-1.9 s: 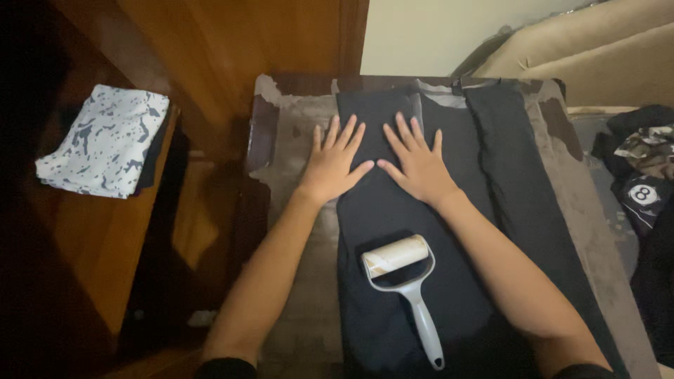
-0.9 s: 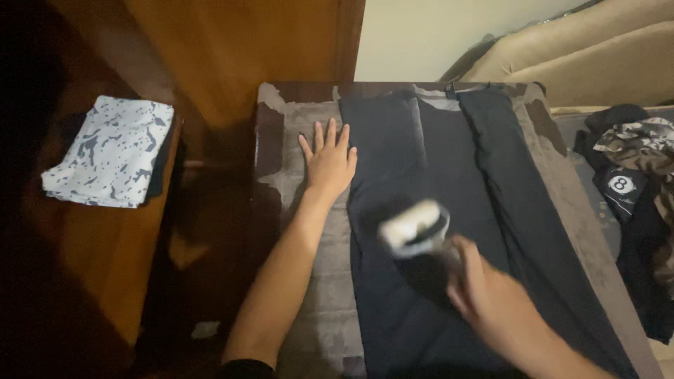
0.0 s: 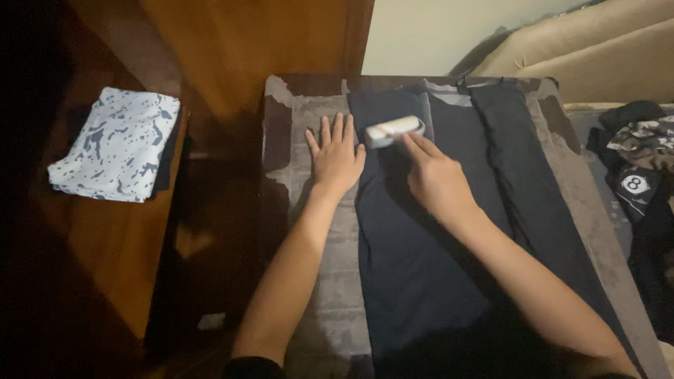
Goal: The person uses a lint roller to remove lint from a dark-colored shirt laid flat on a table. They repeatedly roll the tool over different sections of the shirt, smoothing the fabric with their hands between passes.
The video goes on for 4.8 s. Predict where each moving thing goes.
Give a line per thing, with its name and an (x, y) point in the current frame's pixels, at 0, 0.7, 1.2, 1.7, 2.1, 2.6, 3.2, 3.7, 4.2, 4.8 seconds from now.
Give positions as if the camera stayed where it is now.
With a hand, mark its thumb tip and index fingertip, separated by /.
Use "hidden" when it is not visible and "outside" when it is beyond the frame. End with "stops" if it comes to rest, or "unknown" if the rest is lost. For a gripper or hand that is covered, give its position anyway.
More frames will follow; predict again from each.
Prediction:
white lint roller with gray handle: (397, 135) (406, 152) (386, 120) (385, 111) (397, 142) (382, 101) (389, 109) (398, 124) (407, 143) (403, 130)
left hand: (361, 148)/(347, 116) (360, 146)/(356, 121) (359, 148)/(348, 118) (358, 141)/(344, 115) (362, 136)/(353, 116) (356, 132)/(343, 109) (361, 146)/(352, 120) (365, 149)/(357, 121) stops
right hand: (417, 172)/(407, 135) (442, 182)/(414, 148) (408, 158)/(392, 122) (403, 141)/(392, 113) (416, 176)/(402, 144) (400, 137)/(388, 105) (405, 142)/(393, 111) (418, 152)/(403, 126) (431, 162)/(417, 135) (427, 152)/(410, 124)

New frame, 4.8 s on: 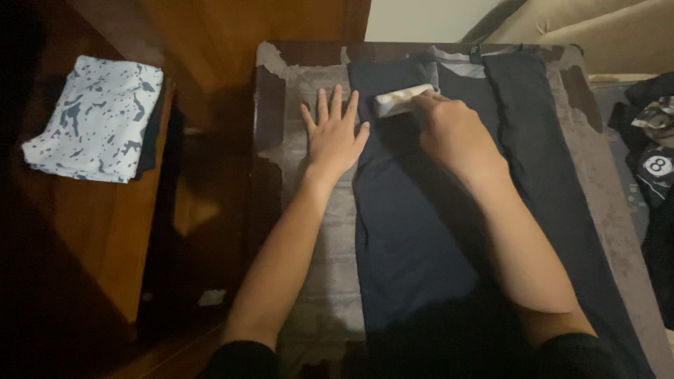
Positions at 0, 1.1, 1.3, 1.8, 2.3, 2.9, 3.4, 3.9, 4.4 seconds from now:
white lint roller with gray handle: (408, 103) (417, 104) (419, 119) (418, 116) (413, 88) (412, 87) (426, 108) (427, 107) (426, 132)
left hand: (366, 125)/(353, 92) (365, 124)/(352, 92) (365, 124)/(352, 91) (363, 121)/(353, 90) (361, 122)/(352, 91) (362, 121)/(352, 91) (365, 120)/(354, 89) (365, 121)/(355, 89) (377, 160)/(365, 111)
right hand: (434, 128)/(416, 97) (443, 127)/(427, 102) (452, 135)/(434, 113) (441, 138)/(430, 109) (429, 127)/(418, 90) (428, 132)/(418, 94) (437, 150)/(435, 112) (438, 160)/(434, 113) (449, 174)/(437, 130)

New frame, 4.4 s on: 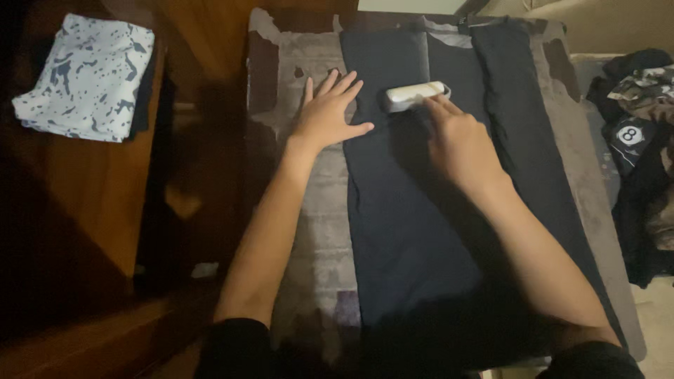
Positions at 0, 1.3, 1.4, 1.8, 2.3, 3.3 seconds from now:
white lint roller with gray handle: (418, 99) (408, 116) (403, 98) (406, 95) (399, 47) (406, 57)
right hand: (439, 141)/(429, 97) (432, 161)/(422, 118) (426, 141)/(416, 100) (418, 142)/(411, 101) (401, 72)/(403, 50) (407, 84)/(409, 61)

